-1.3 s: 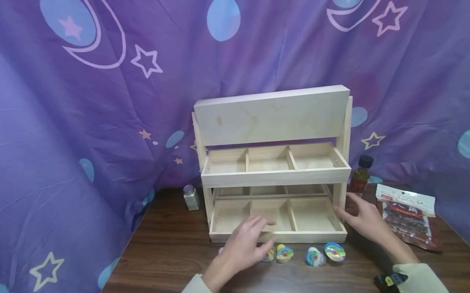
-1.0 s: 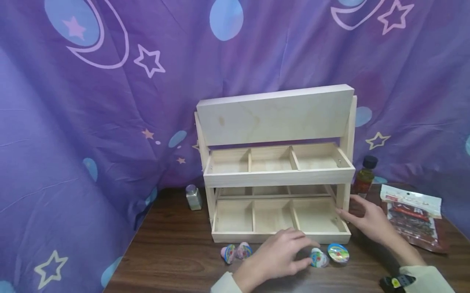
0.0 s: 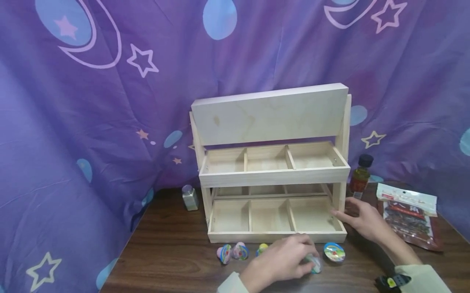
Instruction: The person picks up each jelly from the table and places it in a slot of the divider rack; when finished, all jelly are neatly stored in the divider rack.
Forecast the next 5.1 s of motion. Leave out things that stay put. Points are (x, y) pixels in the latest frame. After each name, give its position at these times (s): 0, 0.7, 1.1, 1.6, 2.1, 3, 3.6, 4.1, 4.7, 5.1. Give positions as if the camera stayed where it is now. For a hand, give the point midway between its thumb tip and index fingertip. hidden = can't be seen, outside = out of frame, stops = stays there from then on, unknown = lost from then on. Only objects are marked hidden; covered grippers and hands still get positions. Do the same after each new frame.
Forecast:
white jelly cup: (314, 263) (318, 258) (316, 226) (312, 220) (310, 219) (305, 221) (306, 222) (302, 221) stops
orange jelly cup: (334, 252) (334, 252) (334, 252) (334, 252) (334, 252) (334, 252) (334, 252) (334, 256) (333, 261) (334, 265)
left hand: (321, 258) (321, 248) (318, 216) (314, 212) (310, 217) (309, 222) (316, 218) (347, 257) (341, 261) (339, 260)

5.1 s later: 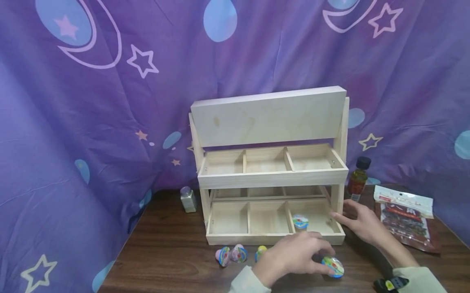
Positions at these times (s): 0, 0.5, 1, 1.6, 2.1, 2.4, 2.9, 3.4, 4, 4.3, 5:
orange jelly cup: (333, 267) (331, 267) (333, 263) (316, 221) stops
left hand: (337, 261) (337, 265) (337, 262) (324, 219) (324, 221) (322, 222) (324, 222) (325, 221) (325, 220) (322, 221) (298, 241)

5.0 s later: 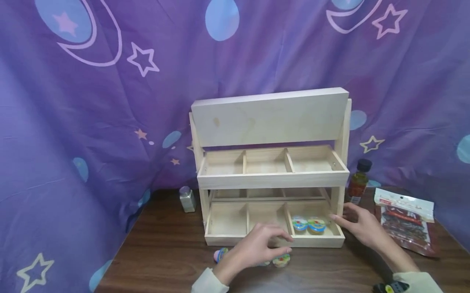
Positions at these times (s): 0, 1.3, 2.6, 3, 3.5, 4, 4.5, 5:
yellow jelly cup: (281, 259) (288, 263) (286, 268) (289, 265) (282, 236) (280, 224) stops
left hand: (297, 243) (298, 259) (296, 267) (299, 262) (292, 231) (290, 221) stops

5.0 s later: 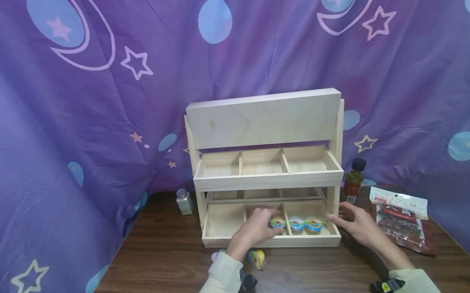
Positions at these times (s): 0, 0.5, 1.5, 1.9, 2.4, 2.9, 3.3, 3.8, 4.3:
left hand: (287, 220) (287, 216) (267, 252) (271, 254) (269, 254) (270, 248) (274, 252) stops

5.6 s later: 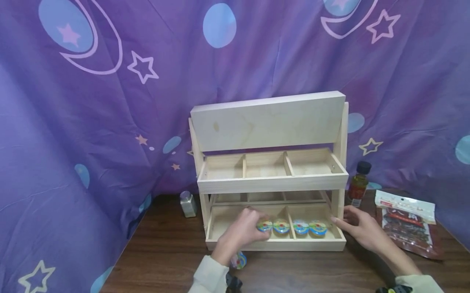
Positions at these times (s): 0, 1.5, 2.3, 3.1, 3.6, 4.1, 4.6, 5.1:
pink jelly cup: (239, 260) (239, 260) (239, 260) (240, 262) (248, 265) (254, 269) (257, 274) (258, 270)
left hand: (275, 223) (271, 221) (247, 239) (250, 256) (258, 261) (266, 264) (265, 261) (266, 258)

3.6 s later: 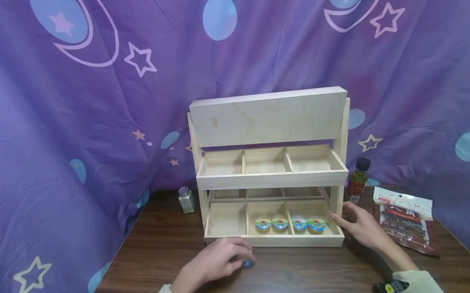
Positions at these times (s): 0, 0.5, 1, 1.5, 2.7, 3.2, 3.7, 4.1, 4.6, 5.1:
pink jelly cup: (247, 261) (253, 265) (256, 270) (257, 266) (247, 247) (237, 225) stops
left hand: (257, 257) (264, 260) (264, 257) (265, 254) (257, 246) (248, 222) (248, 221) (250, 222) (250, 221) (245, 218)

